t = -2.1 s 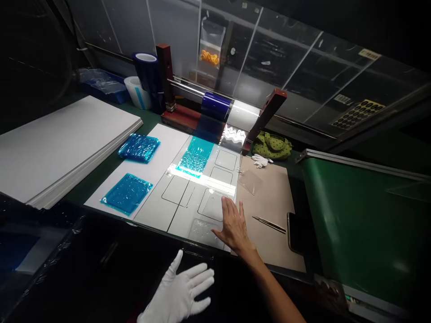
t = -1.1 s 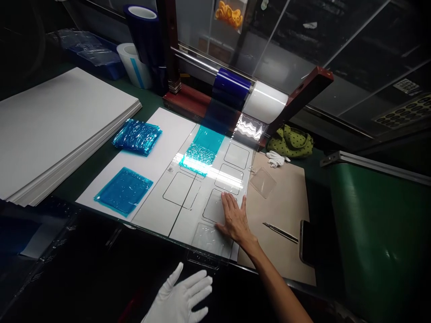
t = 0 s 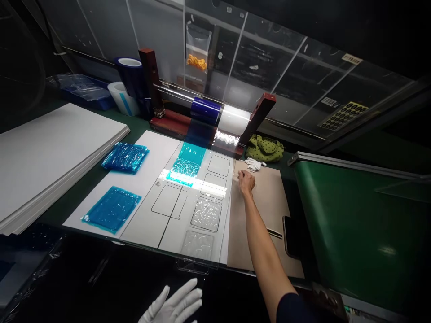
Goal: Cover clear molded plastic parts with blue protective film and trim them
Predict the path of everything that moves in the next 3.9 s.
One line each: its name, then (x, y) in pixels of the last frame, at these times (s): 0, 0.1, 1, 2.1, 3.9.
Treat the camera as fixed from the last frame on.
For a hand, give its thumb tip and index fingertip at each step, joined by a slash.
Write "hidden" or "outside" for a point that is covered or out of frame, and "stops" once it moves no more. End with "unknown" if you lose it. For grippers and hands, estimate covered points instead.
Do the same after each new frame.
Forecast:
slim metal utility knife: (273, 232) (273, 232) (273, 232) (273, 232) (261, 231)
clear plastic plate: (244, 182) (247, 190) outside outside outside
right hand: (240, 172)/(238, 174) (248, 178)/(243, 180) outside outside (263, 236)/(257, 234)

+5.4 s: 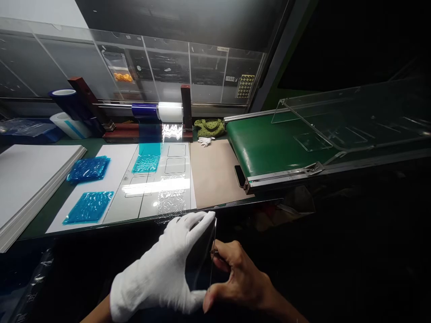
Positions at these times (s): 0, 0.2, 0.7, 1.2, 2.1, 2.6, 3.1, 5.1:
slim metal utility knife: (215, 251) (215, 250) (229, 213) (227, 187) (222, 183) stops
clear plastic plate: (204, 256) (204, 253) (193, 236) (171, 230) (184, 176) (180, 172) (176, 168) (176, 167)
plastic plate covered in blue film: (146, 164) (146, 164) (146, 164) (146, 164) (146, 164) (146, 164) (146, 164) (125, 213)
blue protective film strip from roll: (150, 145) (150, 145) (150, 145) (150, 145) (150, 145) (150, 145) (150, 145) (138, 165)
left hand: (217, 306)/(214, 213) (217, 300)/(212, 213) (195, 258)/(181, 199) (180, 225)/(143, 203) (154, 205)/(123, 194) (145, 209)/(122, 202) (144, 203)/(126, 196) (106, 210)/(104, 219)
right hand: (199, 321)/(207, 268) (199, 313)/(210, 267) (218, 215)/(220, 213) (207, 198)/(208, 179) (180, 181)/(178, 158) unknown

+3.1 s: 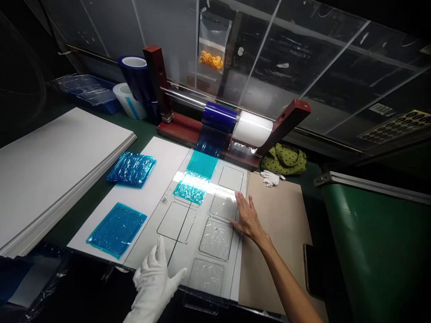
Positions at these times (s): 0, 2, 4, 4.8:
slim metal utility knife: (290, 282) (290, 282) (230, 269) (268, 306)
plastic plate covered in blue film: (192, 188) (155, 267) (159, 250) (159, 250)
blue protective film strip from roll: (205, 157) (186, 192) (193, 181) (193, 181)
left hand: (178, 263)/(159, 238) (130, 292)/(125, 289) (185, 289)/(189, 266) (198, 288)/(202, 283)
right hand: (231, 218)/(236, 194) (151, 318)/(160, 320) (224, 262)/(224, 267) (273, 307)/(267, 303)

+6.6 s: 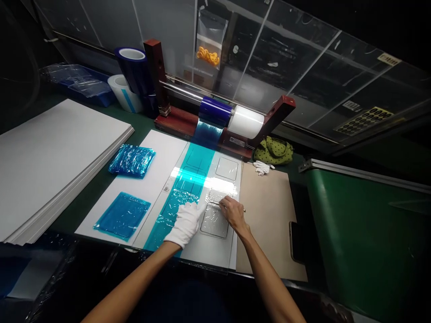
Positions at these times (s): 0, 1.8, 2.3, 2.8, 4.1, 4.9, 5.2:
slim metal utility knife: (228, 205) (238, 244) (229, 207) (228, 203) (223, 221) (180, 222) (178, 222)
clear plastic plate: (215, 221) (215, 221) (215, 219) (213, 222) hidden (193, 176) (193, 176)
right hand: (222, 204)/(220, 206) (241, 246)/(240, 249) (227, 205)/(225, 209) (228, 203)/(226, 205) (225, 221)/(222, 222) (172, 220)/(167, 221) (171, 221)/(167, 223)

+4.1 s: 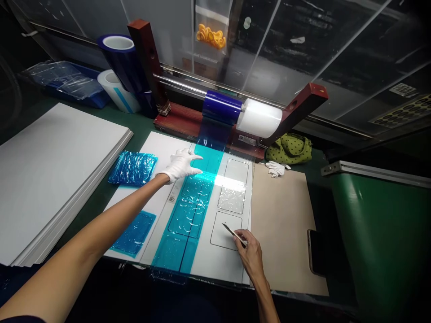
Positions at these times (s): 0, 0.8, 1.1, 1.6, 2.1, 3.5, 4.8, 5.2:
slim metal utility knife: (235, 235) (187, 237) (185, 237) (209, 249) (191, 231) (207, 220) (217, 223) (217, 233)
plastic plate covered in blue film: (175, 254) (175, 254) (175, 254) (175, 254) (172, 259) (128, 232) stops
right hand: (237, 236)/(233, 235) (180, 236)/(174, 236) (178, 237)/(174, 238) (212, 248)/(206, 248) (193, 234)/(188, 229) (208, 224)/(206, 218) (223, 226)/(219, 224) (217, 237)/(217, 236)

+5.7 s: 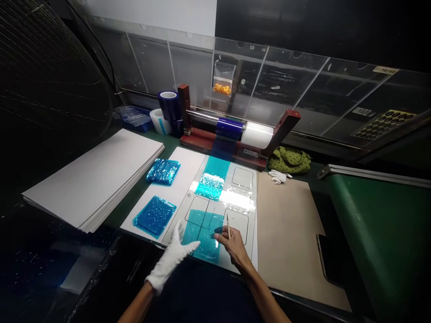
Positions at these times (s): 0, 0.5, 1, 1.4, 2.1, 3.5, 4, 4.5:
slim metal utility knife: (228, 228) (230, 221) (233, 217) (258, 220) (257, 219) (281, 242) stops
clear plastic plate: (203, 235) (156, 210) stops
left hand: (200, 242)/(186, 220) (147, 201)/(147, 200) (152, 201)/(147, 201) (207, 205)/(202, 187) (236, 202)/(246, 196) unknown
right hand: (213, 234)/(217, 234) (218, 225)/(218, 223) (229, 220)/(225, 221) (259, 223)/(258, 224) (260, 221)/(258, 224) outside unknown

